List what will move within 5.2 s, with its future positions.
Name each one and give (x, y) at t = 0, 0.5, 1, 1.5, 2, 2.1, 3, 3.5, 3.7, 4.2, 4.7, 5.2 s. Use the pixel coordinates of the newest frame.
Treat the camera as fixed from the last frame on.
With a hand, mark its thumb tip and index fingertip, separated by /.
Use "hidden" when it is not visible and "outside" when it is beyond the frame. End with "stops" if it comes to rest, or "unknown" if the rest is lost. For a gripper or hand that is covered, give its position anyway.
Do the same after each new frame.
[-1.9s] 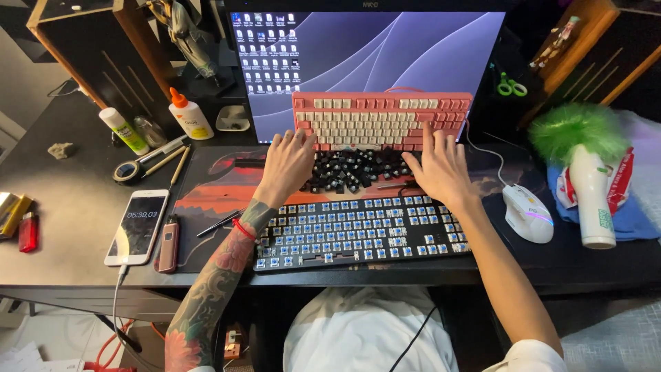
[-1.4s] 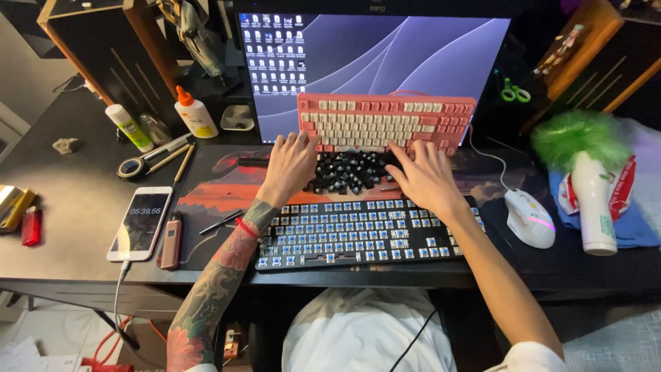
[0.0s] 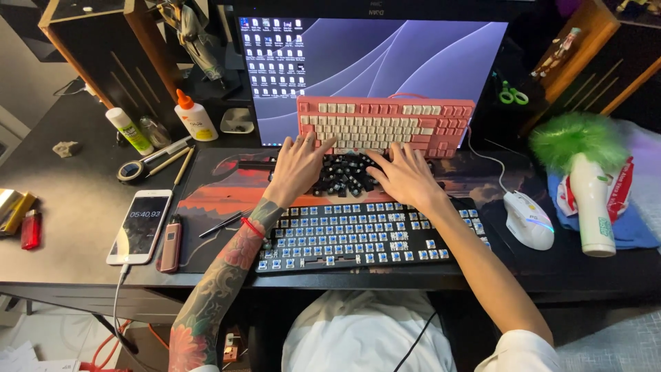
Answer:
left hand: (319, 155)/(334, 138) (318, 157)/(339, 144) (312, 153)/(331, 140) (306, 154)/(324, 138) (305, 150)/(319, 137) (292, 150)/(303, 136) (229, 217)/(227, 210) (226, 198)/(221, 196) (229, 199)/(228, 198) (293, 220)/(298, 219) (324, 256)/(328, 244) (332, 265)/(335, 257)
right hand: (366, 167)/(368, 156) (372, 167)/(375, 157) (380, 160)/(380, 143) (370, 165)/(373, 157) (406, 163)/(424, 144) (405, 164)/(423, 142) (448, 189)/(444, 183) (425, 186)/(419, 173) (383, 189)/(377, 183) (303, 234)/(293, 220) (332, 256)/(337, 250) (337, 255)/(346, 257)

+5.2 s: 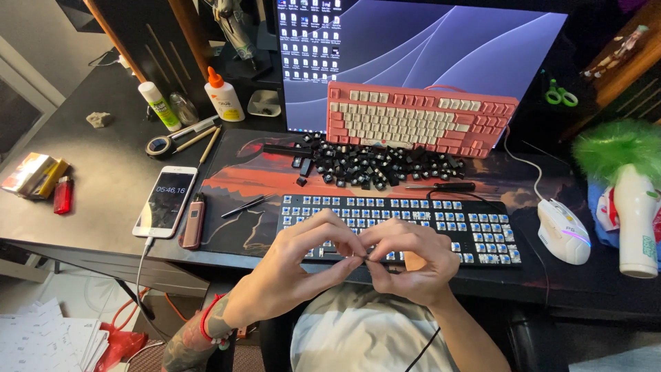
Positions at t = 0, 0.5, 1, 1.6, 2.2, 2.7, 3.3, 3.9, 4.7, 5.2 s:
black-handled screwdriver: (445, 187) (445, 187) (444, 187) (444, 186) (436, 170) (392, 170) (367, 181) (367, 180) (302, 194) (291, 197)
metal tweezer-style puller: (244, 207) (244, 207) (244, 207) (244, 207) (244, 207) (252, 199) (288, 194) (297, 186) (241, 207) (242, 204)
left hand: (358, 261)/(362, 254) (359, 262)/(359, 255) (297, 182)/(300, 177) (253, 178)/(252, 176) (240, 181)/(245, 183) (241, 209)/(243, 202) (272, 206)/(282, 198) (275, 196)/(288, 192) (249, 225)/(254, 220) (250, 221)/(256, 217)
right hand: (362, 252)/(372, 255) (361, 255)/(371, 257) (406, 191)/(402, 188) (458, 188)/(455, 183) (449, 169)/(444, 164) (395, 168)/(390, 160) (369, 174)/(366, 170) (367, 172)/(364, 169) (302, 192)/(299, 184) (286, 197)/(282, 188)

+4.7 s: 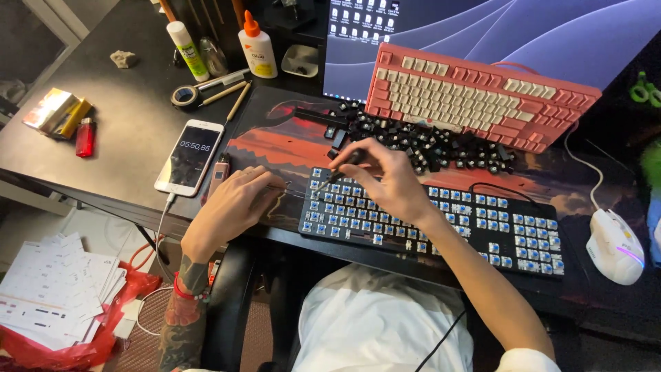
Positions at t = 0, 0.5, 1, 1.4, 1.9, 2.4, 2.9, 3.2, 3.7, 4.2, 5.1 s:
black-handled screwdriver: (340, 170) (326, 172) (315, 167) hidden hidden hidden hidden hidden hidden hidden hidden
right hand: (340, 169)/(337, 160) (321, 172)/(318, 161) (298, 173)/(317, 162) (301, 184)/(306, 176) (327, 201)/(300, 167) (304, 176)/(260, 147) (305, 191)/(296, 168) (309, 183)/(301, 164) (306, 191)/(298, 171) (299, 175)/(285, 158) (317, 178)/(307, 153)

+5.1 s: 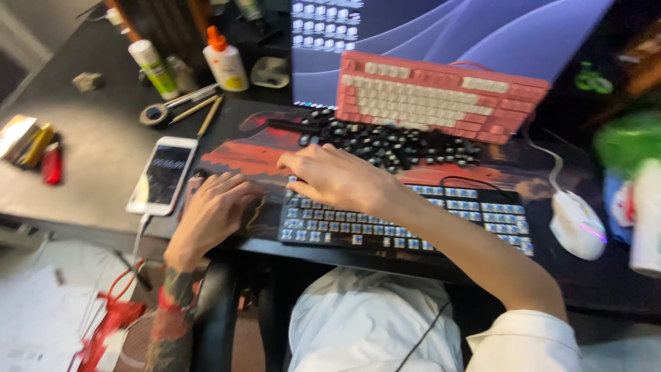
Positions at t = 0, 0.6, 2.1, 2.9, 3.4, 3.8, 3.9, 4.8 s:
black-handled screwdriver: hidden (368, 190) (495, 173) stops
metal tweezer-style puller: (262, 196) (256, 194) (261, 192) (244, 191) stops
left hand: (256, 196)/(256, 200) (252, 199)/(257, 195) (267, 198)/(273, 182) (369, 131)/(381, 104) (369, 126)/(382, 97) (368, 126)/(380, 99) (366, 130)/(375, 104) (365, 133)/(376, 108)
right hand: (291, 184)/(279, 161) (368, 191)/(362, 179) (545, 181)/(549, 173) (435, 137)/(435, 106) (401, 129)/(402, 103) (434, 146)/(448, 119) (446, 149)/(468, 122) (409, 142)/(410, 131)

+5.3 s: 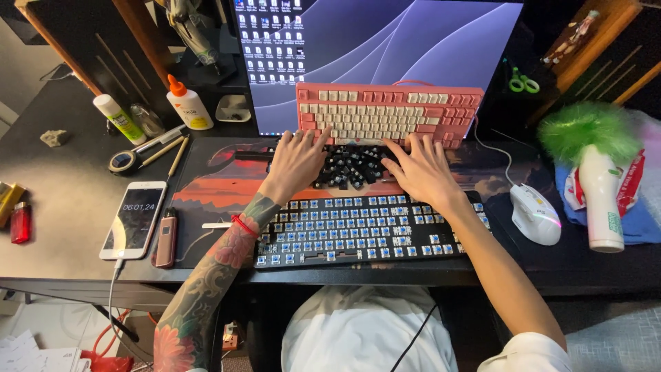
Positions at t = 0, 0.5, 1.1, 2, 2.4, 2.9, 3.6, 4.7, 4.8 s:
left hand: (325, 153)/(332, 127) (326, 156)/(335, 132) (330, 147)/(338, 121) (326, 152)/(335, 126) (334, 145)/(342, 118) (328, 151)/(328, 124) (324, 153)/(324, 123) (325, 151)/(334, 124) (326, 150)/(335, 125)
right hand: (384, 160)/(387, 145) (386, 159)/(389, 142) (396, 152)/(408, 130) (404, 147)/(425, 122) (396, 154)/(409, 129) (382, 154)/(384, 139) (381, 148)/(390, 125) (366, 153)/(366, 136) (364, 149)/(362, 126)

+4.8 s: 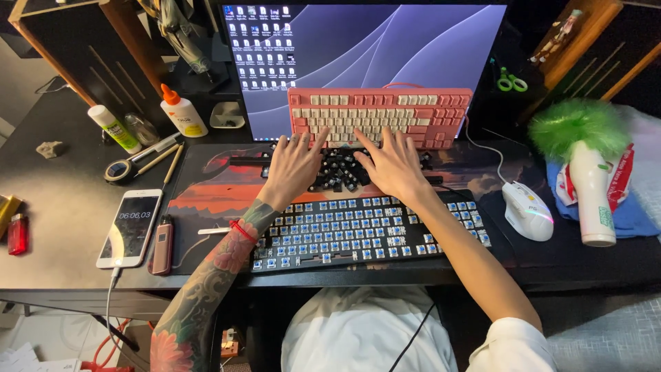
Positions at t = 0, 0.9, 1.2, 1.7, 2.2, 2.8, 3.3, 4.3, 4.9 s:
left hand: (320, 154)/(328, 128) (322, 157)/(339, 130) (329, 154)/(353, 127) (307, 154)/(323, 122) (310, 159)/(323, 129) (308, 160)/(319, 129) (313, 151)/(330, 122) (302, 162)/(317, 129) (230, 240)/(231, 211)
right hand: (356, 151)/(355, 129) (390, 144)/(417, 119) (369, 150)/(379, 125) (362, 152)/(372, 128) (353, 159)/(353, 143) (401, 153)/(421, 131) (381, 161)/(383, 144) (395, 156)/(409, 135) (360, 182)/(356, 167)

